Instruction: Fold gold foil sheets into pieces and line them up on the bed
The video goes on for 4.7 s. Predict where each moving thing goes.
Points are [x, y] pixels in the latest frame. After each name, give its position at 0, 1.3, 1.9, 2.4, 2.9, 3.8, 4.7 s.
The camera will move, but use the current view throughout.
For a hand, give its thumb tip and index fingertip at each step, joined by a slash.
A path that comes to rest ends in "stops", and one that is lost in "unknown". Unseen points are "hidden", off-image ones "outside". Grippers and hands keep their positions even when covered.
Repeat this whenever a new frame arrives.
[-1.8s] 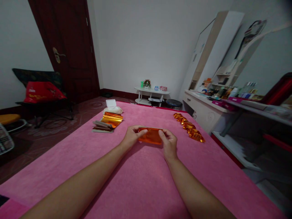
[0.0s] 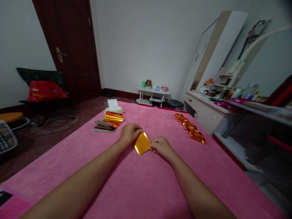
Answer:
gold foil paper sheet: [143, 144] [155, 125] [156, 127] [151, 125] [145, 123] [154, 131] [154, 128]
left hand: [143, 131]/[142, 131] [148, 129]/[148, 131] [154, 131]/[153, 140] [151, 128]/[148, 136] [145, 126]/[143, 133] [149, 135]/[149, 127] [147, 132]/[147, 118]
right hand: [151, 145]/[151, 150] [159, 130]/[159, 135] [158, 130]/[157, 139] [157, 130]/[154, 136] [160, 129]/[157, 130] [155, 134]/[159, 128] [163, 137]/[159, 133]

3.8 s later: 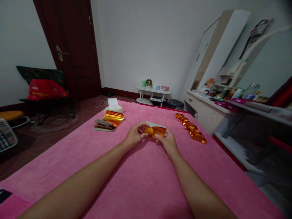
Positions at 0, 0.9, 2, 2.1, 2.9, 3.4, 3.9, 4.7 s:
gold foil paper sheet: [155, 130] [154, 128] [151, 149] [152, 150] [152, 146] stops
left hand: [150, 134]/[149, 126] [147, 132]/[147, 117] [142, 157]/[152, 153] [141, 159]/[151, 154] [144, 153]/[143, 153] [147, 156]/[149, 158] [143, 151]/[139, 155] [142, 150]/[139, 154]
right hand: [155, 134]/[159, 127] [164, 137]/[160, 132] [164, 158]/[160, 159] [162, 158]/[160, 159] [162, 154]/[162, 150] [162, 159]/[160, 161] [163, 156]/[165, 160] [164, 155]/[165, 159]

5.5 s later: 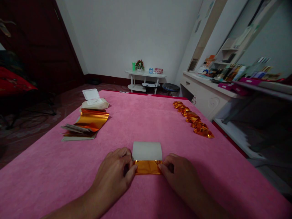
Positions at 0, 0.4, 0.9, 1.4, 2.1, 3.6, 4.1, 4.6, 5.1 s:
gold foil paper sheet: [147, 158] [147, 158] [148, 158] [148, 158] [148, 159] [147, 159] [149, 161] [149, 164] [147, 164]
left hand: [134, 165]/[131, 171] [133, 165]/[131, 172] [134, 166]/[130, 173] [136, 168]/[131, 174] [135, 169]/[129, 178] [134, 167]/[132, 162] [146, 182]/[157, 182] [147, 192]/[154, 183] [136, 191]/[149, 182]
right hand: [163, 164]/[166, 172] [163, 164]/[166, 171] [164, 166]/[166, 172] [164, 169]/[167, 174] [165, 167]/[167, 174] [166, 166]/[167, 168] [166, 167]/[161, 167] [126, 207]/[142, 163] outside/[154, 170]

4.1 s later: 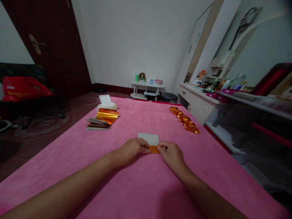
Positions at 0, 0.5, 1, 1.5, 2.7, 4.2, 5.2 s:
gold foil paper sheet: [149, 142] [149, 142] [148, 143] [147, 143] [149, 142] [151, 141] [147, 151]
left hand: [147, 152]/[155, 154] [148, 160]/[153, 156] [141, 158]/[149, 154] unknown
right hand: [161, 147]/[158, 148] [135, 163]/[145, 141] [144, 175]/[153, 149] [155, 162]/[153, 150] [162, 151]/[162, 155] [158, 144]/[159, 147] [151, 143]/[152, 138]

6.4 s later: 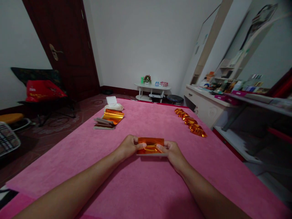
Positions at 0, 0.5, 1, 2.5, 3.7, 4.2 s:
gold foil paper sheet: [151, 147] [151, 151] [150, 166] [157, 146] [151, 147] [150, 147]
left hand: [150, 146]/[146, 149] [149, 138]/[147, 144] [151, 144]/[149, 151] [143, 131]/[141, 138] [149, 144]/[151, 135] [147, 144]/[148, 138]
right hand: [156, 145]/[153, 146] [157, 145]/[154, 146] [157, 147]/[159, 155] [160, 138]/[158, 137] [159, 142]/[158, 138] [158, 146]/[156, 137]

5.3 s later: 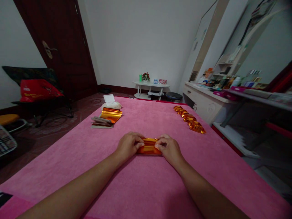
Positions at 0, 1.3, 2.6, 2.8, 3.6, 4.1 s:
gold foil paper sheet: [149, 147] [151, 141] [154, 141] [153, 141] [151, 141] [150, 141]
left hand: [143, 144]/[146, 144] [144, 136]/[146, 136] [142, 136]/[142, 137] [141, 136]/[142, 137] [138, 134]/[139, 136] [139, 134]/[139, 137]
right hand: [157, 145]/[155, 146] [159, 133]/[159, 132] [163, 132]/[167, 132] [163, 132]/[167, 130] [162, 132]/[168, 132] [162, 133]/[168, 133]

